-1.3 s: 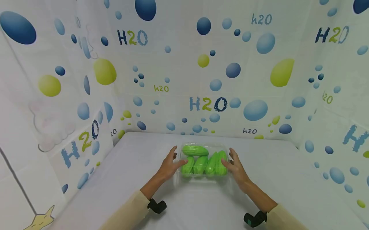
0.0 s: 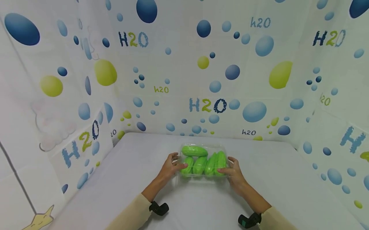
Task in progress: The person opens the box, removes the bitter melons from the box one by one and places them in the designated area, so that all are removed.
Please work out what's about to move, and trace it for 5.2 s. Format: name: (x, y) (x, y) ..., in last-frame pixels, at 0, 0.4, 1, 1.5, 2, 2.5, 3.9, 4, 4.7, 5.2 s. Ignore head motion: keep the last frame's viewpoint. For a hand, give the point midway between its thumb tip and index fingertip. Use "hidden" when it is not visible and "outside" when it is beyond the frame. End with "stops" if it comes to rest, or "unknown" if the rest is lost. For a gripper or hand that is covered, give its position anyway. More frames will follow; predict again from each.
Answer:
left hand: (178, 158) (177, 158) (179, 161) (180, 164) (180, 165) (179, 170) (175, 162) (173, 159) (177, 152) (178, 153)
right hand: (220, 162) (219, 163) (219, 164) (219, 164) (219, 167) (219, 172) (224, 147) (224, 144) (222, 129) (220, 133)

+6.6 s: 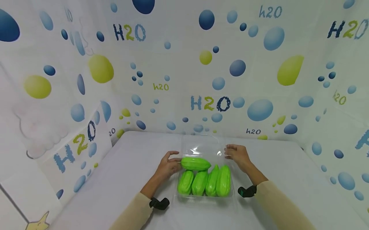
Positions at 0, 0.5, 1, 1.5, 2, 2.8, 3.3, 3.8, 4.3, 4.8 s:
right hand: (221, 149) (220, 155) (223, 154) (224, 156) (218, 168) (214, 178) (216, 178) (212, 176) (210, 179) (210, 176)

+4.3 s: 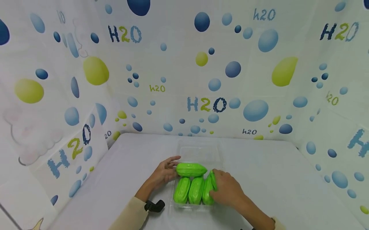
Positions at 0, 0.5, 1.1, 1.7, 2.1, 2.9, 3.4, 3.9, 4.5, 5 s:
green bitter melon: (218, 184) (216, 182) (217, 176) (222, 170) (228, 167) (236, 170) (238, 174) (238, 177) stops
right hand: (207, 181) (208, 177) (208, 171) (213, 165) (218, 161) (228, 160) (231, 163) stops

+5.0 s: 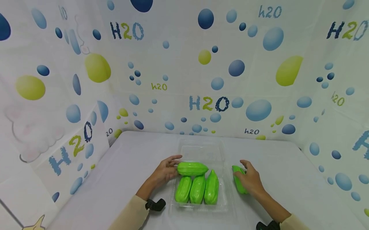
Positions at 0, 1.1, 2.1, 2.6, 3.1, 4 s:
right hand: (234, 165) (215, 158) (197, 161) (193, 163) (192, 168) (194, 164)

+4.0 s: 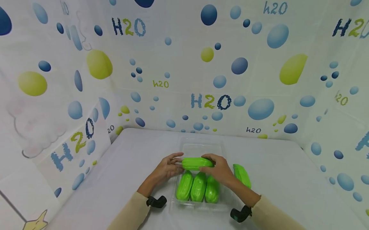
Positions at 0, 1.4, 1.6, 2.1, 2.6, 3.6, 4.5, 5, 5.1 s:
green bitter melon: (197, 164) (205, 163) (207, 163) (210, 163) (212, 166) (209, 167) (206, 167) (212, 164) (214, 163)
right hand: (195, 162) (202, 157) (203, 157) (204, 155) (203, 155) (201, 156) (195, 159) (206, 152) (208, 152)

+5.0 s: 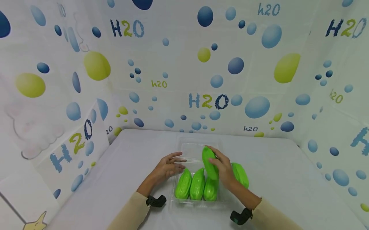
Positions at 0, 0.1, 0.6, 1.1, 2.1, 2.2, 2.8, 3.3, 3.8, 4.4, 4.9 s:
green bitter melon: (210, 163) (212, 162) (219, 161) (229, 158) (244, 160) (245, 160) (249, 163) (250, 167) (251, 170) (253, 173) (251, 176)
right hand: (204, 151) (206, 151) (212, 150) (221, 148) (238, 151) (239, 151) (244, 154) (246, 158) (246, 160) (244, 164) (242, 166)

